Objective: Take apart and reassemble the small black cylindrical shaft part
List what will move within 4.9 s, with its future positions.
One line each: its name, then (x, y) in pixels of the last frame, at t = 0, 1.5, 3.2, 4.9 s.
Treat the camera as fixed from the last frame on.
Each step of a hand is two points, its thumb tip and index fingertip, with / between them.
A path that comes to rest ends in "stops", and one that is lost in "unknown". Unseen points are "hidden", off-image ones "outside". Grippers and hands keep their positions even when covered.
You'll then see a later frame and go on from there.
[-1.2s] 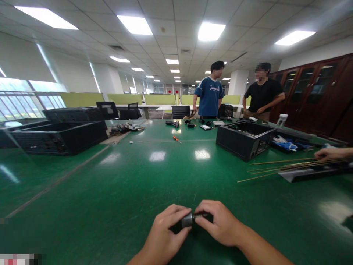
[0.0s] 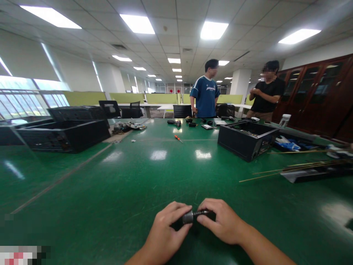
black cylindrical shaft with metal collar: (187, 217) (185, 214) hidden (86, 239)
small black coil spring: (202, 213) (209, 207) (200, 215) hidden
left hand: (188, 222)/(195, 209) (185, 218)/(191, 206) (136, 227)/(138, 201) unknown
right hand: (199, 219)/(198, 218) (204, 212)/(203, 212) (198, 223)/(191, 220) (199, 223)/(193, 214)

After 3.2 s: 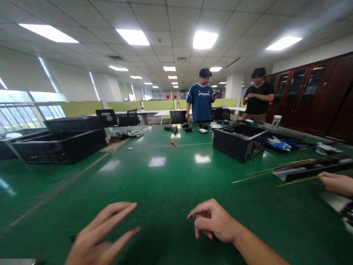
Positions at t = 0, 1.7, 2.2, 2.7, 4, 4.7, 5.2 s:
black cylindrical shaft with metal collar: hidden (84, 248) (106, 227) (123, 211) (186, 217) stops
right hand: (191, 225)/(186, 223) (194, 226)/(188, 218) (194, 227)/(188, 217) (194, 219)/(191, 199) (195, 222)/(193, 218) (195, 219)/(193, 218) (195, 219)/(194, 219)

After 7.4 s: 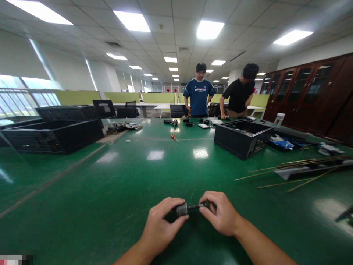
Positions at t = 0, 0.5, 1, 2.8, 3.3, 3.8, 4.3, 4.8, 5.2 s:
black cylindrical shaft with metal collar: (182, 210) (182, 209) (182, 205) (80, 246) (123, 233) (156, 224) (183, 216) (181, 219) (181, 220)
small black coil spring: (205, 205) (206, 204) (207, 204) hidden hidden hidden (194, 212) (193, 216) (193, 217)
right hand: (201, 210)/(201, 209) (203, 209)/(202, 208) (203, 209)/(203, 208) (196, 208)/(191, 207) (196, 211)/(191, 209) (195, 210)/(191, 196) (203, 227)/(194, 203) (194, 231)/(189, 215) (191, 225)/(187, 220)

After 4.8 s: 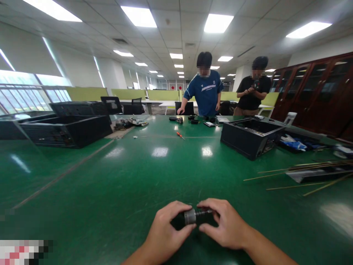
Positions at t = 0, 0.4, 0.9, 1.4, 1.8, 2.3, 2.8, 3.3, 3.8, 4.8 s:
black cylindrical shaft with metal collar: (190, 216) (190, 217) (190, 217) (189, 217) (189, 215) (187, 213) (187, 212) (186, 211) (181, 204) (84, 241)
small black coil spring: (201, 213) (202, 215) (204, 213) (205, 214) (205, 212) (208, 210) (211, 207) (211, 206) (211, 204) (205, 208)
left hand: (192, 224)/(193, 212) (192, 225)/(193, 212) (192, 225)/(193, 212) (192, 224)/(193, 212) (191, 223)/(192, 211) (190, 221)/(191, 208) (189, 218)/(190, 206) (188, 218)/(189, 206) (186, 211)/(184, 199) (99, 239)/(93, 215)
right hand: (203, 229)/(198, 212) (200, 223)/(196, 217) (202, 221)/(198, 218) (201, 221)/(199, 219) (203, 219)/(201, 217) (204, 216)/(203, 215) (206, 213)/(205, 212) (207, 213)/(206, 210) (208, 210)/(207, 207) (201, 219)/(199, 213)

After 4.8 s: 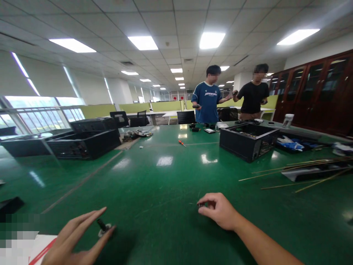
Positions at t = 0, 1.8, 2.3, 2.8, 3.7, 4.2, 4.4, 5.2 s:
black cylindrical shaft with metal collar: (105, 230) (105, 230) (113, 225) (118, 222) (187, 220) (187, 219) (187, 219) (185, 217)
small black coil spring: (202, 205) hidden hidden hidden (197, 217) (198, 215) stops
right hand: (198, 214)/(197, 210) (194, 225)/(186, 221) (193, 232)/(186, 224) (192, 226)/(187, 217) (195, 227)/(193, 221) (194, 221)/(193, 219) (195, 222)/(193, 218) (196, 218)/(196, 216)

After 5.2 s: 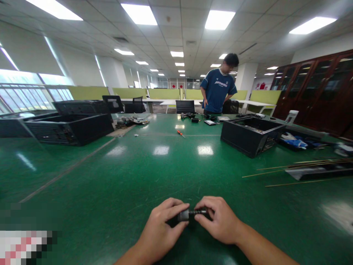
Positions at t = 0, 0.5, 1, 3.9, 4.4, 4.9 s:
black cylindrical shaft with metal collar: (184, 215) (183, 213) (183, 213) (103, 221) (105, 218) (129, 201)
right hand: (197, 218)/(196, 215) (200, 215)/(200, 215) (202, 216)/(201, 213) (205, 204)/(198, 204) (206, 205)/(198, 203) (203, 208)/(196, 190)

